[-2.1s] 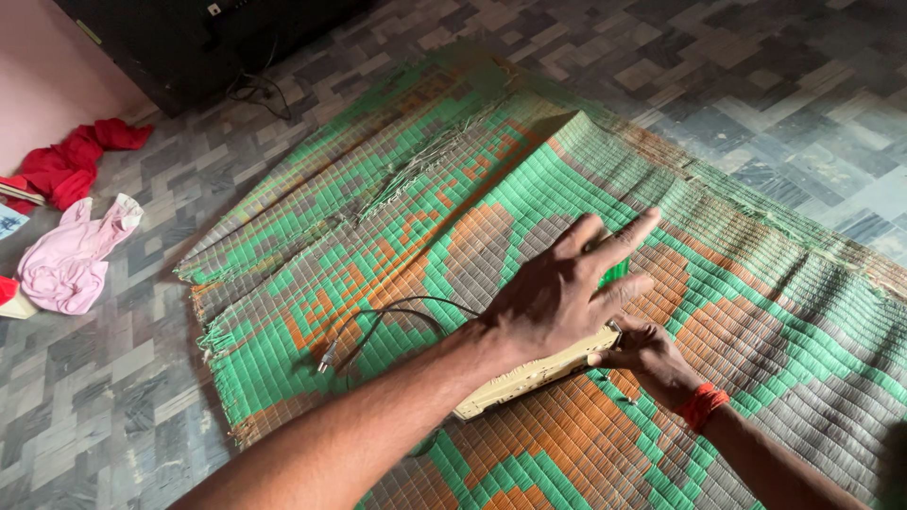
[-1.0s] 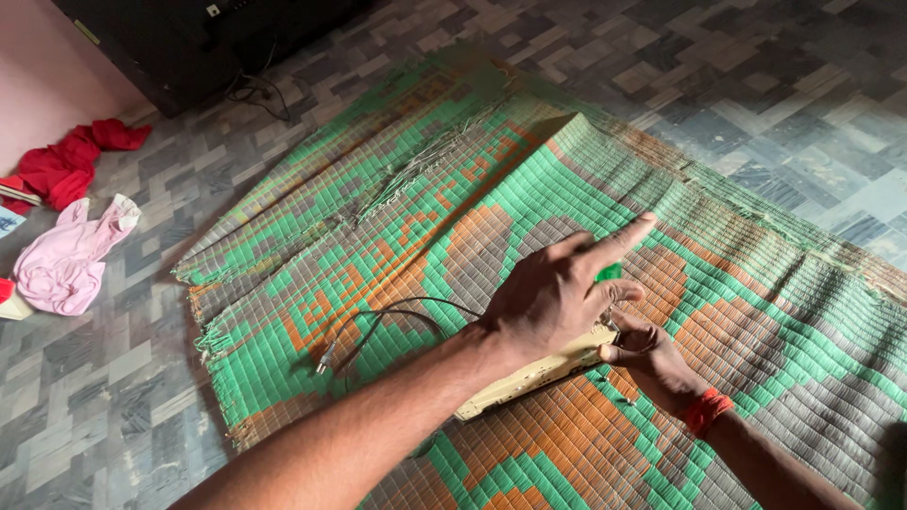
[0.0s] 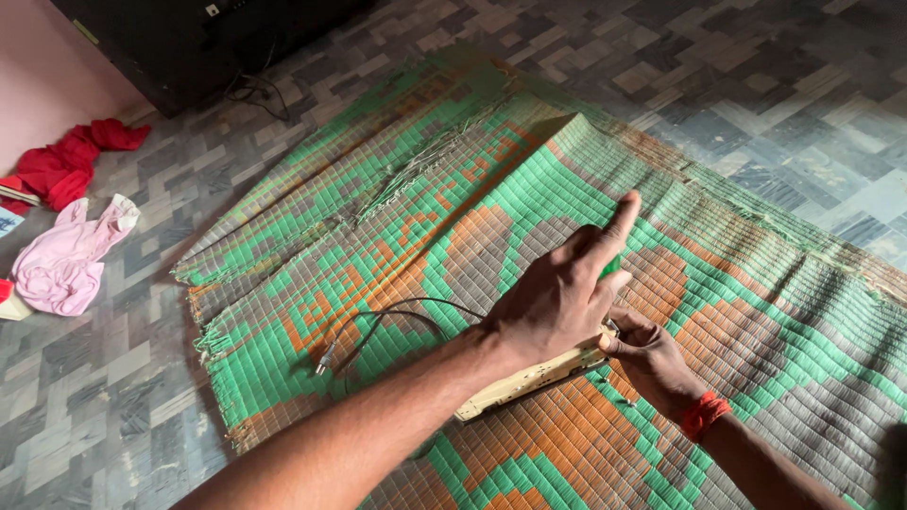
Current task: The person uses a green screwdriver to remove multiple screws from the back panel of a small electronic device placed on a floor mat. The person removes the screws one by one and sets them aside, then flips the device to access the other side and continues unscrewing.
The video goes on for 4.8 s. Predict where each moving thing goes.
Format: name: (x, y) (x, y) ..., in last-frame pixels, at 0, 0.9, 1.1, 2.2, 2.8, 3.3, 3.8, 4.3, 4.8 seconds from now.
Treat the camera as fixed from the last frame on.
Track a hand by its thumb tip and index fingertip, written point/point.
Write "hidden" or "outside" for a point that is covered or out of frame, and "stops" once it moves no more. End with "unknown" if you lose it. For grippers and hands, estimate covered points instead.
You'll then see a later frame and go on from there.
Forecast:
green-handled screwdriver: (611, 269) (605, 273) (599, 270) (535, 246) (532, 261) (542, 262) (547, 263) (554, 270) (555, 264)
left hand: (639, 281)/(637, 190) (635, 290)/(625, 205) (624, 286)/(610, 204) (561, 237)/(532, 212) (552, 257)/(530, 221) (563, 257)/(551, 220) (553, 271)/(556, 227) (538, 285)/(569, 238) (541, 276)/(575, 226)
right hand: (604, 338)/(590, 312) (601, 340)/(604, 307) (600, 339)/(602, 311) (617, 315)/(602, 314) (621, 327)/(618, 321) stops

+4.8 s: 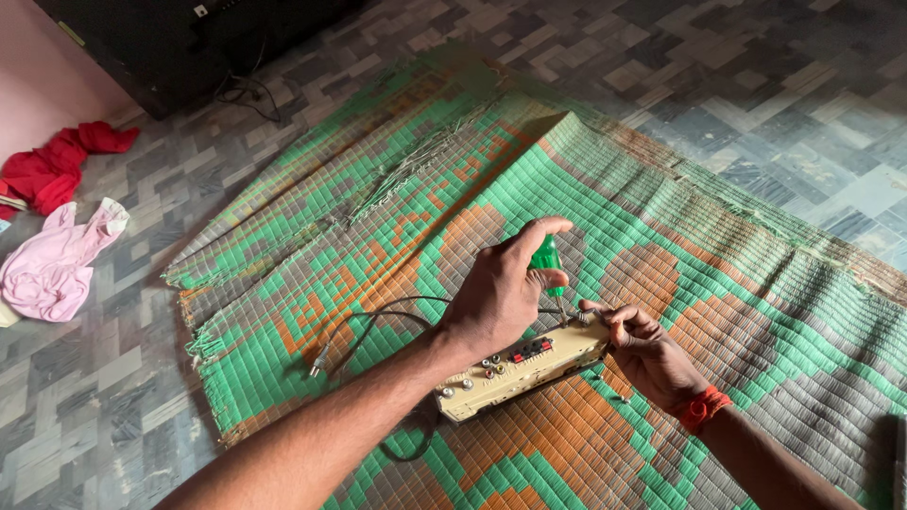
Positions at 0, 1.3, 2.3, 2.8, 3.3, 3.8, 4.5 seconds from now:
green-handled screwdriver: (547, 262) (566, 271) (572, 292) (559, 270) (564, 293) (552, 274) (563, 314)
left hand: (534, 275)/(566, 225) (586, 276)/(596, 224) (589, 273)/(597, 225) (579, 283)/(579, 218) (578, 280)/(580, 224) (580, 278)/(585, 233) (587, 269)/(589, 207)

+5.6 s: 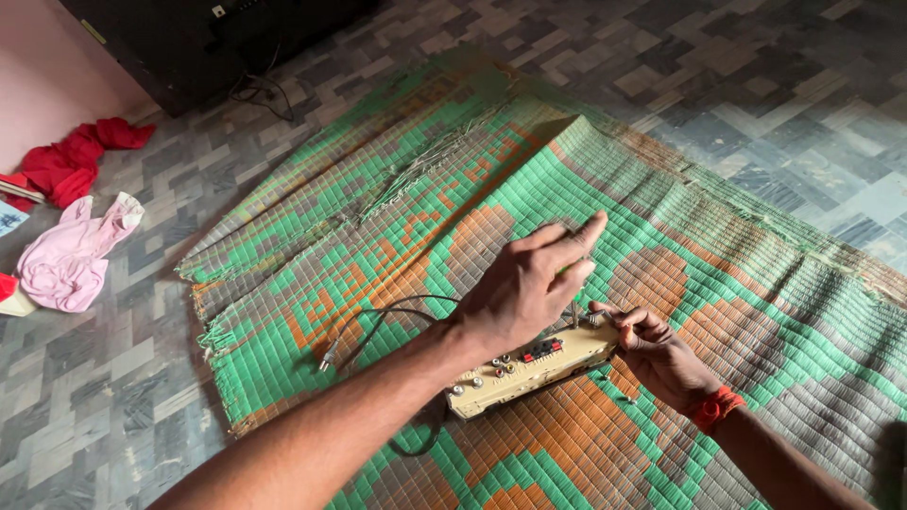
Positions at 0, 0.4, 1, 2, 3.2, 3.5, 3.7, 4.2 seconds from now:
green-handled screwdriver: (574, 305) (575, 269) (577, 298) (573, 274) (569, 267) (554, 256) (552, 246) (564, 328)
left hand: (598, 261)/(599, 218) (598, 259)/(597, 190) (586, 279)/(603, 210) (603, 277)/(590, 212) (590, 277)/(580, 221) (579, 261)/(551, 208) (563, 252)/(564, 228) (557, 323)/(546, 332)

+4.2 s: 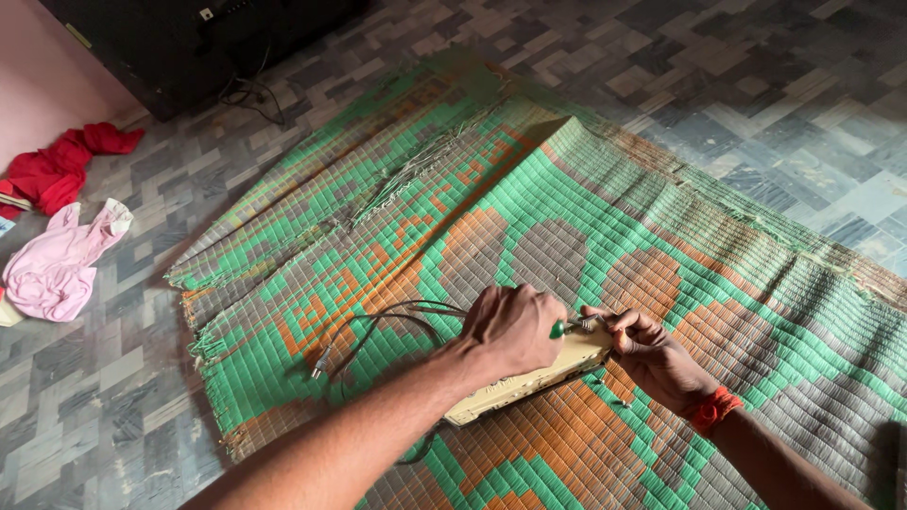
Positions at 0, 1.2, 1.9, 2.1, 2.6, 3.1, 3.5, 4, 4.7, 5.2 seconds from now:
green-handled screwdriver: (557, 330) (566, 332) (575, 336) (574, 339) (587, 355) (583, 330) (536, 264) (524, 277) (544, 281) (545, 280)
beige-paneled electronic device with cord: (533, 378) (564, 363) (570, 363) (573, 365) (483, 370) (525, 320) (527, 373) stops
left hand: (550, 326)/(539, 335) (562, 327)/(554, 336) (563, 330)/(549, 328) (582, 333)/(567, 334) (599, 356)/(598, 347) (614, 342)/(582, 328) (542, 269)/(546, 271) (523, 276)/(541, 242) (539, 278)/(557, 248) (531, 276)/(561, 245)
right hand: (620, 337)/(618, 330) (617, 335)/(613, 329) (616, 336)/(615, 336) (617, 333)/(610, 333) (618, 345)/(596, 332) (617, 341)/(598, 333) (601, 333)/(587, 320) (589, 355)/(573, 322) stops

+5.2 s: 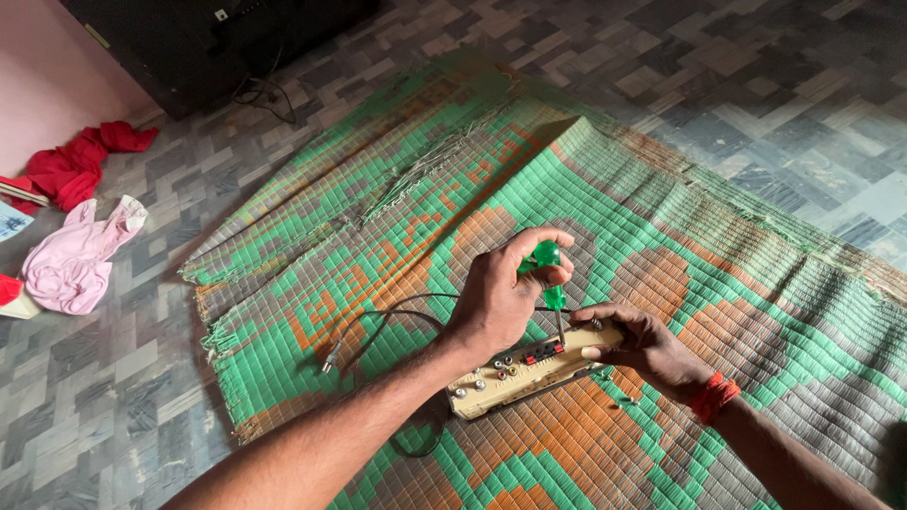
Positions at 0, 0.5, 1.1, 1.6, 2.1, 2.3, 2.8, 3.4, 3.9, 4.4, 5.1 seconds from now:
green-handled screwdriver: (551, 278) (550, 278) (552, 278) (553, 279) (552, 278) (559, 286) (561, 284) (563, 307) (567, 313) (560, 303) (562, 310)
left hand: (538, 274)/(567, 243) (541, 275)/(567, 241) (547, 272)/(567, 241) (546, 277)/(570, 244) (573, 277)/(583, 228) (586, 282)/(588, 238) (580, 287)/(590, 237) (578, 292)/(586, 246) (584, 300)/(589, 253) (574, 287)/(583, 242) (579, 292)/(585, 239)

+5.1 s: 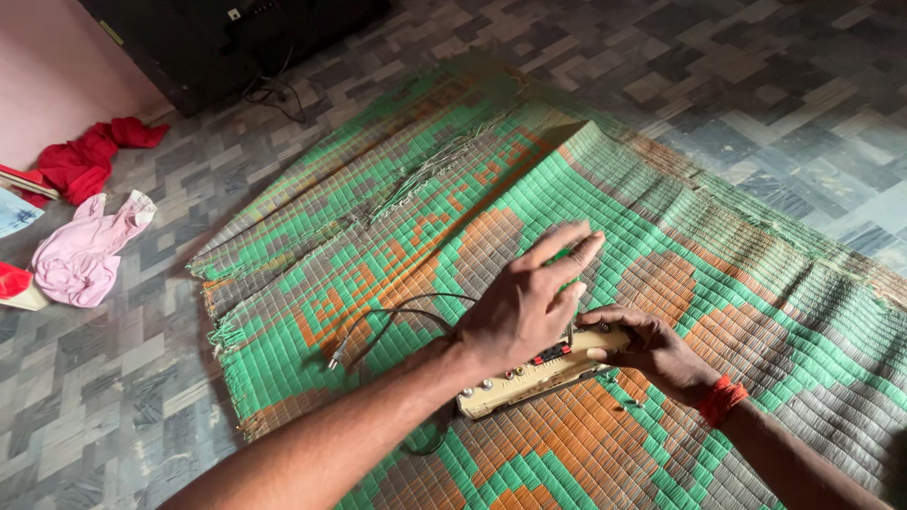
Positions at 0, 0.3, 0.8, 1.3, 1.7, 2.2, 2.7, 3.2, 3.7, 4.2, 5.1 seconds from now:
green-handled screwdriver: (571, 309) (567, 284) (566, 283) (568, 297) (569, 284) (558, 285) (565, 297) (569, 287) (562, 293) (557, 293) (554, 278)
left hand: (589, 292)/(596, 239) (590, 294)/(593, 241) (596, 293)/(593, 232) (593, 294)/(605, 236) (596, 283)/(594, 231) (596, 309)/(580, 229) (590, 286)/(596, 234) (592, 279)/(590, 220) (595, 282)/(589, 215) (576, 298)/(567, 231) (573, 291)/(552, 243)
right hand: (600, 356)/(584, 321) (603, 353)/(588, 318) (602, 355)/(586, 319) (603, 356)/(586, 321) (601, 356)/(583, 323) (594, 358)/(574, 341) (594, 358)/(598, 277) (593, 357)/(604, 277) (595, 355)/(604, 276) (598, 354)/(604, 271) (598, 353)/(594, 282)

